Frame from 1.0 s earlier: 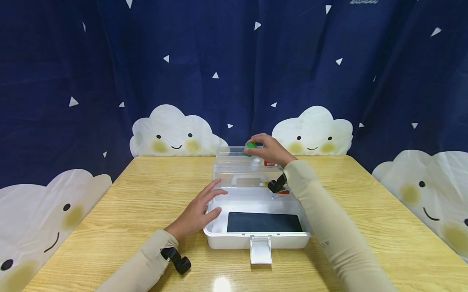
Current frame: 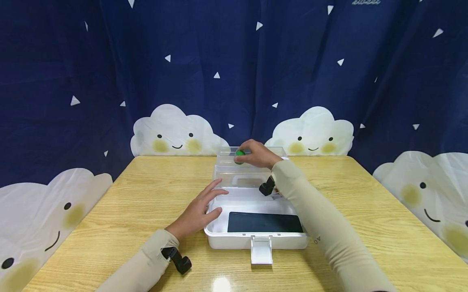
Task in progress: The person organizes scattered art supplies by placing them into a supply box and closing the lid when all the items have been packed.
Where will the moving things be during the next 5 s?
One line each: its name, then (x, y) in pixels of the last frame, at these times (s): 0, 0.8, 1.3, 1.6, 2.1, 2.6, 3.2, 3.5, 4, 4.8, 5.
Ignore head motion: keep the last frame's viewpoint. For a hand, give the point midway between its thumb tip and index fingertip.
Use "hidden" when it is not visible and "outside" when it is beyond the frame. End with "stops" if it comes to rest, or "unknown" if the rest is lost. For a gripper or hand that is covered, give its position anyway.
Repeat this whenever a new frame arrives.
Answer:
right hand: (238, 159) (236, 160) (237, 159) (237, 158) (240, 157) (250, 154) (268, 153) (278, 153) (290, 150) (297, 153) (297, 155)

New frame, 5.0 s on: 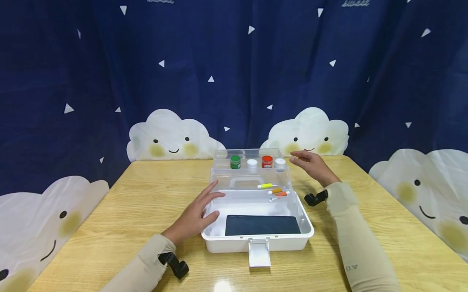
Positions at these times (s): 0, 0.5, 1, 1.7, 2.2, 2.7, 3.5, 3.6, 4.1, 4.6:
left hand: (224, 203) (216, 182) (206, 164) (209, 169) (214, 172) (215, 177) (217, 178) (217, 178) (215, 174) (216, 171)
right hand: (293, 156) (291, 160) (287, 164) (286, 167) (287, 169) (287, 171) (284, 174) (284, 174) (287, 170) (288, 166)

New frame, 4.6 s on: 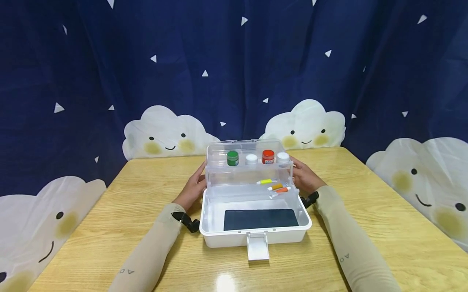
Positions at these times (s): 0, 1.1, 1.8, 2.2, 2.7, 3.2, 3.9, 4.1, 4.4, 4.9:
white supply box with clear lid: (253, 198) (252, 194) (251, 192) (250, 190) (250, 189) (250, 190) (250, 189) (250, 189) (250, 188) (249, 183)
left hand: (213, 167) (211, 164) (209, 162) (208, 163) (207, 163) (202, 154) (203, 151) stops
right hand: (285, 160) (288, 155) (289, 153) (288, 153) (288, 153) (290, 147) (289, 140) stops

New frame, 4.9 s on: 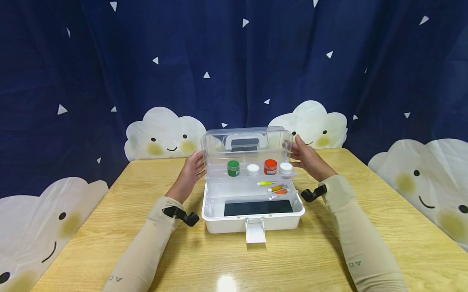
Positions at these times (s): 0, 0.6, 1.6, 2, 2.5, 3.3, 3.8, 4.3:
left hand: (203, 152) (201, 153) (207, 151) (214, 158) (211, 160) (213, 156) (212, 158) (216, 160)
right hand: (290, 139) (291, 140) (292, 143) (291, 149) (290, 151) (286, 155) stops

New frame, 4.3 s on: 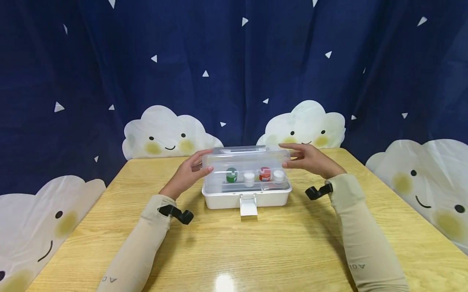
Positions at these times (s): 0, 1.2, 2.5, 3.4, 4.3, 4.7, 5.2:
left hand: (215, 159) (217, 170) (216, 176) (226, 172) (244, 188) stops
right hand: (283, 155) (283, 167) (282, 171) (278, 168) unknown

